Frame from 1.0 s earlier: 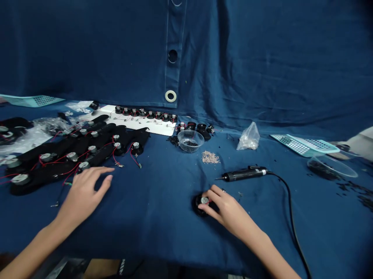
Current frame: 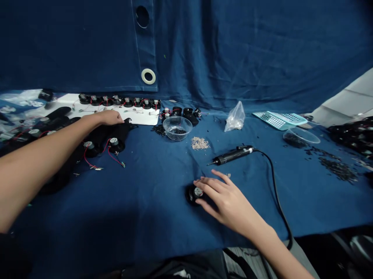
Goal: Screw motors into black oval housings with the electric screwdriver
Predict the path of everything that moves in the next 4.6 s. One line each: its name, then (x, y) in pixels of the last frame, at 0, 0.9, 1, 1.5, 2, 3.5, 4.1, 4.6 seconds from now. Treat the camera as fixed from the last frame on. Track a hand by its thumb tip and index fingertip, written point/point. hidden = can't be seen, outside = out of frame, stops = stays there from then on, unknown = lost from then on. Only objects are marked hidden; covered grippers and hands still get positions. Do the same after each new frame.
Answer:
small motor with round black base and red wires: (197, 193) (186, 180) (186, 182) (187, 181) (188, 182) (187, 184) (177, 179) (180, 181)
black oval housing: (125, 124) (160, 185) (162, 186) (171, 187) (177, 187) (181, 191) (193, 183) (195, 180)
black corded electric screwdriver: (233, 155) (233, 155) (233, 155) (233, 155) (233, 155) (233, 155) (237, 148) (240, 143)
left hand: (125, 120)/(119, 121) (157, 174)/(161, 171) (160, 183)/(164, 173) (171, 198)/(175, 185) (173, 199)/(179, 186) (184, 183)/(196, 182) (186, 184)/(174, 172) (192, 193)/(183, 175)
right hand: (201, 200)/(195, 187) (187, 185)/(186, 179) (186, 184)/(186, 178) (188, 186)/(186, 179) (188, 187)/(186, 180) (191, 195)/(186, 168) unknown

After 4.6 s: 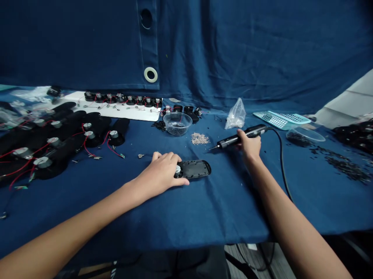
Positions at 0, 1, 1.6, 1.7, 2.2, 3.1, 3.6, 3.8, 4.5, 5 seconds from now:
black corded electric screwdriver: (240, 137) (238, 141) (232, 140) (229, 139) (224, 141) (219, 144) (226, 139) (248, 130) (229, 117) (222, 118)
tiny screw: hidden hidden hidden (198, 142) (203, 149) (198, 150) (189, 146) (206, 145) hidden hidden
left hand: (190, 182)/(181, 165) (185, 128)/(180, 125) (193, 129)/(193, 131) (194, 143)/(196, 143) (197, 154)/(200, 153) (195, 154)/(197, 152) (196, 156)/(194, 141) (186, 177)/(185, 156) (181, 182)/(184, 163) (181, 182)/(183, 163)
right hand: (241, 129)/(246, 134) (242, 131)/(241, 140) (236, 129)/(237, 141) (233, 128)/(232, 141) (229, 129)/(227, 143) (224, 131)/(221, 145) (240, 126)/(227, 137) (270, 115)/(248, 121) (218, 111)/(215, 120) (209, 115)/(208, 125)

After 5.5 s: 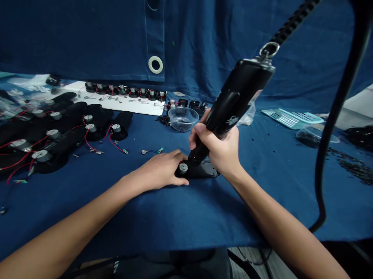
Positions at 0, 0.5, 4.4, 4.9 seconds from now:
small motor with round black base and red wires: (183, 168) (184, 169) (186, 180) (186, 180)
black oval housing: (202, 170) (201, 171) (206, 183) (206, 183)
black corded electric screwdriver: (228, 109) (219, 109) (216, 115) (219, 117)
right hand: (197, 124)/(202, 125) (189, 125)/(196, 124) (189, 130)/(196, 132) (191, 130)/(197, 134)

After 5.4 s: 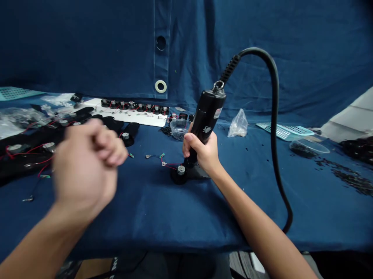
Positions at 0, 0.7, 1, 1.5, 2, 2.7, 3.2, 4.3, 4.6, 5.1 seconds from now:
black corded electric screwdriver: (204, 124) (206, 123) (203, 123) (203, 122) (202, 121) (202, 121) (205, 121) (240, 125) (246, 125) (245, 150)

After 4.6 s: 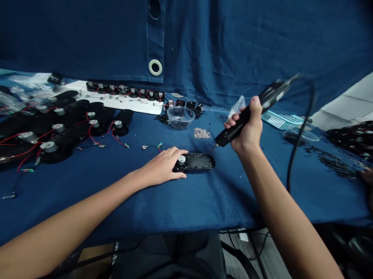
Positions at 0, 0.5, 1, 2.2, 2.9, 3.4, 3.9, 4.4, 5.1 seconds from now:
small motor with round black base and red wires: (181, 160) (181, 160) (181, 161) (172, 143) (171, 139) (170, 137) (188, 146) stops
black oval housing: (197, 162) (197, 162) (197, 162) (189, 142) (187, 145) (186, 147) (197, 165) stops
black corded electric screwdriver: (252, 113) (245, 139) (238, 142) (233, 142) stops
left hand: (186, 177)/(189, 154) (187, 176)/(189, 154) (187, 176)/(189, 153) (174, 136)/(173, 131) (175, 141)/(170, 134) (173, 143)/(171, 132) (182, 157)/(185, 135) (184, 158)/(184, 135) (182, 155)/(184, 135)
right hand: (254, 101)/(242, 113) (251, 128)/(248, 133) (241, 131)/(240, 134) (198, 150)/(196, 147) (191, 149)/(190, 154) (188, 155)/(185, 152) (192, 148)/(188, 139) (193, 148)/(189, 139) (191, 150)/(185, 151)

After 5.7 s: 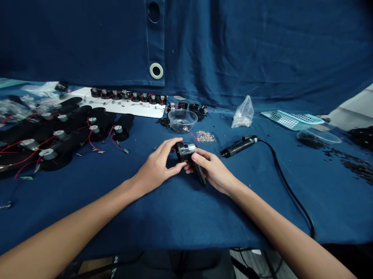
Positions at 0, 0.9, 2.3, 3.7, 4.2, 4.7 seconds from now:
small motor with round black base and red wires: (186, 150) (185, 150) (171, 142) (176, 160) (176, 161) (178, 163)
black oval housing: (198, 170) (194, 169) (189, 153) (191, 157) (191, 158) (194, 160)
black corded electric screwdriver: (239, 146) (239, 146) (239, 146) (243, 147) (252, 136) (266, 132)
left hand: (182, 162)/(183, 141) (178, 161)/(181, 139) (176, 148)/(174, 139) (184, 172)/(184, 155) (184, 172)/(185, 155) (185, 175)/(187, 155)
right hand: (192, 156)/(186, 156) (186, 164)/(188, 146) (189, 169)/(190, 148) (231, 132)/(249, 129) (252, 126)/(255, 129) (292, 107)/(267, 123)

